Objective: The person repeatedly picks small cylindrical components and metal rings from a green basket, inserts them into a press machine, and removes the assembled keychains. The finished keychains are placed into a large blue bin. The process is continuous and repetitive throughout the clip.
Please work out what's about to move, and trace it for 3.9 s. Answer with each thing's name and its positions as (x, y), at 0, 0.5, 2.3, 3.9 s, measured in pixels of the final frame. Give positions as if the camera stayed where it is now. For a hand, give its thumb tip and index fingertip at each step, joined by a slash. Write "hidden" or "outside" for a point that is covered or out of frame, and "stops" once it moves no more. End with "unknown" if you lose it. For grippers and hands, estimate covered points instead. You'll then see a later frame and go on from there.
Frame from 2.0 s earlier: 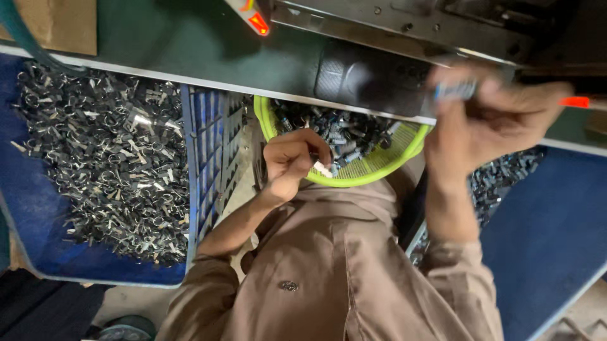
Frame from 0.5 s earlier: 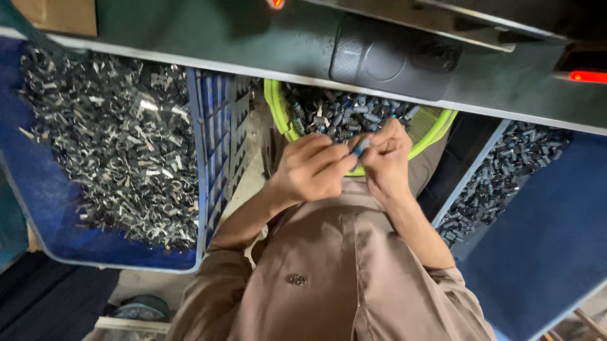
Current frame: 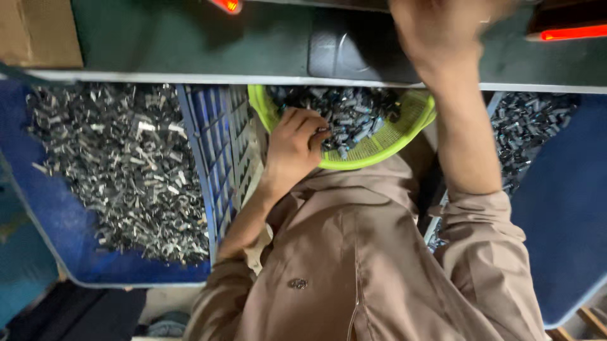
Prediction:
left hand: (323, 135)/(323, 129) (338, 98)/(342, 90) (306, 138)/(315, 140) (348, 115)/(344, 104)

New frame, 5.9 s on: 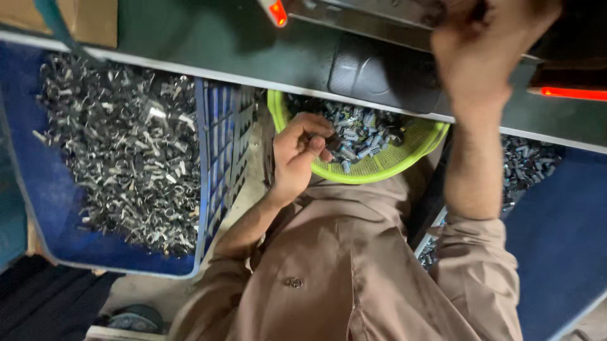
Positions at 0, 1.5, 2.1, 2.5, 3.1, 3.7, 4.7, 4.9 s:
small grey-blue cylindrical component: hidden (434, 116) (441, 37) outside outside stops
small grey-blue cylindrical component: hidden hidden (368, 117) hidden hidden (365, 147) (342, 142) (341, 134)
left hand: (323, 136)/(326, 133) (357, 141)/(347, 130) (384, 143)/(365, 141) (382, 155)/(365, 151) (367, 156)/(353, 153) (370, 160)/(356, 158) (340, 146)/(335, 146) (338, 134)/(335, 124)
right hand: (459, 1)/outside (431, 107)/(464, 110) outside outside outside (465, 249)/(453, 274) (342, 148)/(350, 135) (341, 142)/(348, 130)

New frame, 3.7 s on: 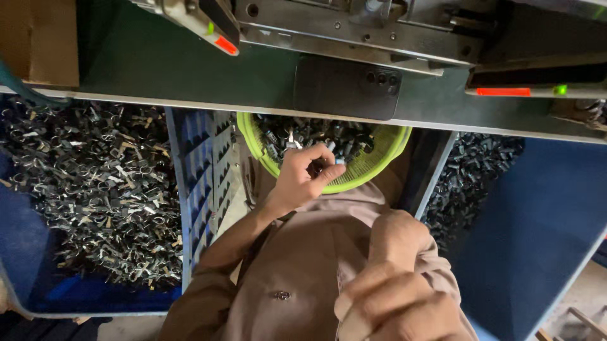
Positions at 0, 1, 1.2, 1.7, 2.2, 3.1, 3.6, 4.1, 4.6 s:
small grey-blue cylindrical component: (337, 157) (316, 154) (314, 147) (313, 147) (317, 150) (331, 152) (342, 144) (338, 136) (374, 5)
left hand: (343, 169)/(330, 169) (314, 159)/(309, 159) (311, 148)/(307, 138) (306, 145)/(303, 139) (313, 157)/(314, 150) (315, 156)/(314, 148) (329, 158)/(319, 142) (310, 156)/(303, 148) (309, 154)/(303, 146)
right hand: (429, 242)/(424, 268) (316, 161)/(322, 147) (315, 154)/(320, 142) (315, 156)/(325, 148) (315, 152)/(326, 145) (329, 149)/(341, 143) (339, 143)/(356, 138) (347, 131)/(354, 130) outside

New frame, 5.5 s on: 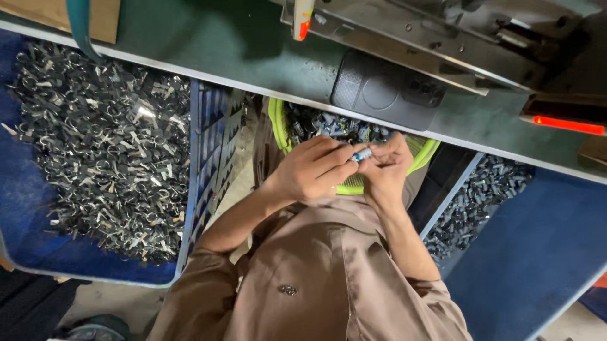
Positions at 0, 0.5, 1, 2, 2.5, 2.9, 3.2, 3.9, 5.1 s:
small grey-blue cylindrical component: (361, 154) (465, 79) hidden hidden hidden hidden hidden hidden hidden
small grey-blue cylindrical component: hidden hidden hidden (385, 172) (465, 85) hidden hidden hidden hidden
bunch of metal rings with black-headed keys: hidden hidden hidden hidden (338, 159) (342, 154) (327, 146) (337, 174) hidden
left hand: (347, 171)/(354, 158) (316, 175)/(311, 159) (350, 143)/(359, 132) (368, 179)/(377, 175) (342, 162)/(342, 151) (343, 154)/(339, 147) (338, 150)/(334, 143) (351, 176)/(349, 165) unknown
right hand: (361, 157)/(378, 150) (460, 88)/(475, 84) (472, 44)/(463, 46) (382, 172)/(401, 168) (462, 83)/(487, 95) unknown

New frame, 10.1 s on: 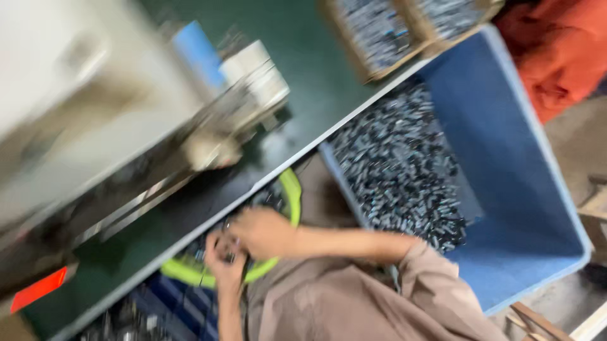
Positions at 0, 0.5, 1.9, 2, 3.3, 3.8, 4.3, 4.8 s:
bunch of metal rings with black-headed keys: (225, 249) hidden (220, 256) (220, 255) (226, 263) (226, 258) (228, 249) (229, 256)
left hand: (244, 244)/(230, 231) (245, 232)/(234, 223) (232, 251)/(214, 243) (233, 251)/(216, 243) (233, 253)/(227, 251) (233, 243)/(226, 244) (211, 235)/(219, 220) (211, 262)/(231, 237)
right hand: (238, 248)/(223, 235) (235, 241)/(234, 229) (139, 179)/(112, 170) (143, 175)/(117, 163) (232, 252)/(231, 242) (241, 235)/(243, 225) (158, 161)/(138, 155) (161, 178)/(122, 157)

